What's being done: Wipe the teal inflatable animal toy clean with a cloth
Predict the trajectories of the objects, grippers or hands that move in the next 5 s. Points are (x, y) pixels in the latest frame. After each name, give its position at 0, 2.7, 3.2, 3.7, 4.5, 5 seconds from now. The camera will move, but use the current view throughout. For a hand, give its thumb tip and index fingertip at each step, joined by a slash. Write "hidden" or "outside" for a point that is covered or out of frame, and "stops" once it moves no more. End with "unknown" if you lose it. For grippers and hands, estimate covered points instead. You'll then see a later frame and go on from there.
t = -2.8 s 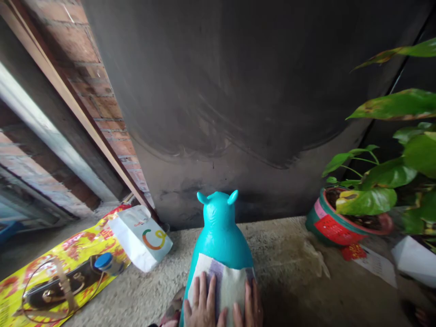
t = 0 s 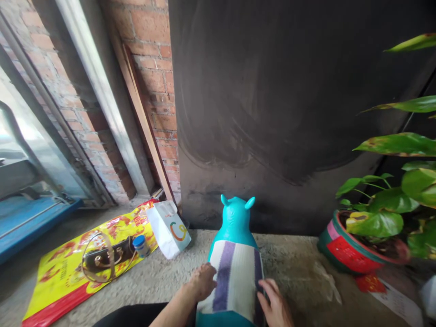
white cloth with purple stripes: (234, 278) hidden (233, 263) (232, 258) (232, 280) (228, 249)

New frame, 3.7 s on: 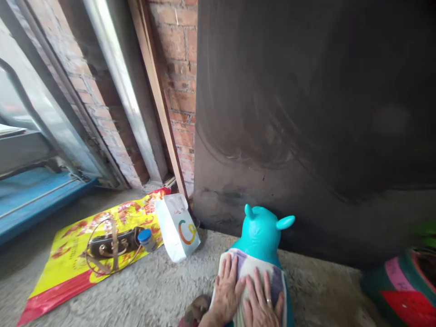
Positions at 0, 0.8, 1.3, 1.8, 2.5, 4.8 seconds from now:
white cloth with purple stripes: (249, 285) (248, 319) (244, 269) (246, 310) (241, 290) (252, 270)
left hand: (242, 280)/(234, 259) (236, 326)/(228, 295) (231, 262)/(228, 251) unknown

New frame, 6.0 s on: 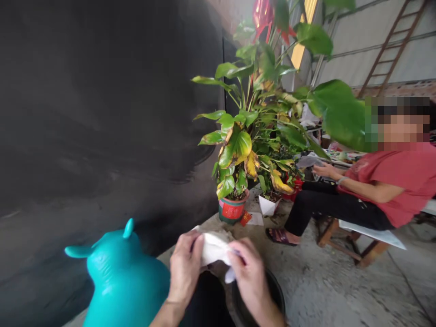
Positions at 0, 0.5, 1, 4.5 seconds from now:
white cloth with purple stripes: (215, 248) (253, 287) hidden (263, 284)
left hand: (201, 239)/(202, 238) (239, 273)/(243, 272) (238, 261)/(241, 258) (271, 284)/(268, 287)
right hand: (231, 254)/(226, 254) (266, 307)/(264, 282) (253, 314)/(251, 297) unknown

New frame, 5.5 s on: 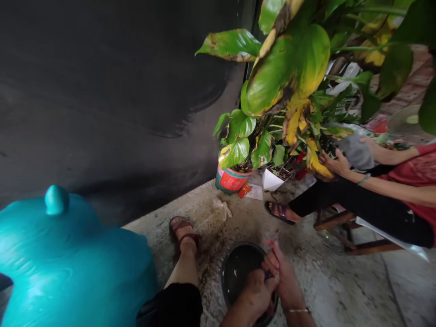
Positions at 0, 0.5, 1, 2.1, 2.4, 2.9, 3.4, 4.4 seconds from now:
white cloth with purple stripes: (270, 280) (263, 281) (268, 266) outside outside outside outside (73, 312)
left hand: (278, 279)/(274, 282) (273, 285)/(271, 288) (273, 269)/(269, 281) outside outside outside unknown
right hand: (274, 241)/(265, 243) (264, 248)/(261, 256) (279, 262)/(269, 255) outside/(102, 316) outside/(123, 314) outside outside/(13, 312) (82, 303)/(94, 268)

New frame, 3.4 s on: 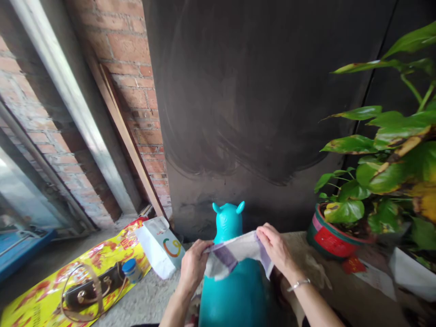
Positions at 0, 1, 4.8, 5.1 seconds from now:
white cloth with purple stripes: (236, 253) (230, 265) (233, 276) (227, 272)
left hand: (208, 252)/(215, 248) (224, 265)/(217, 255) (216, 292)/(212, 279) (217, 275)/(211, 265)
right hand: (259, 232)/(256, 237) (233, 263)/(237, 247) unknown

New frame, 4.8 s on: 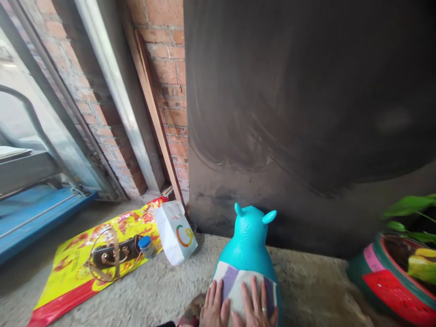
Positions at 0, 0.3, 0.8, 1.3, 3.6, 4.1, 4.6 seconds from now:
white cloth with purple stripes: (244, 291) (238, 285) (242, 278) (246, 272) (242, 265) (241, 283) (240, 279)
left hand: (222, 302)/(219, 284) (225, 284)/(220, 268) unknown

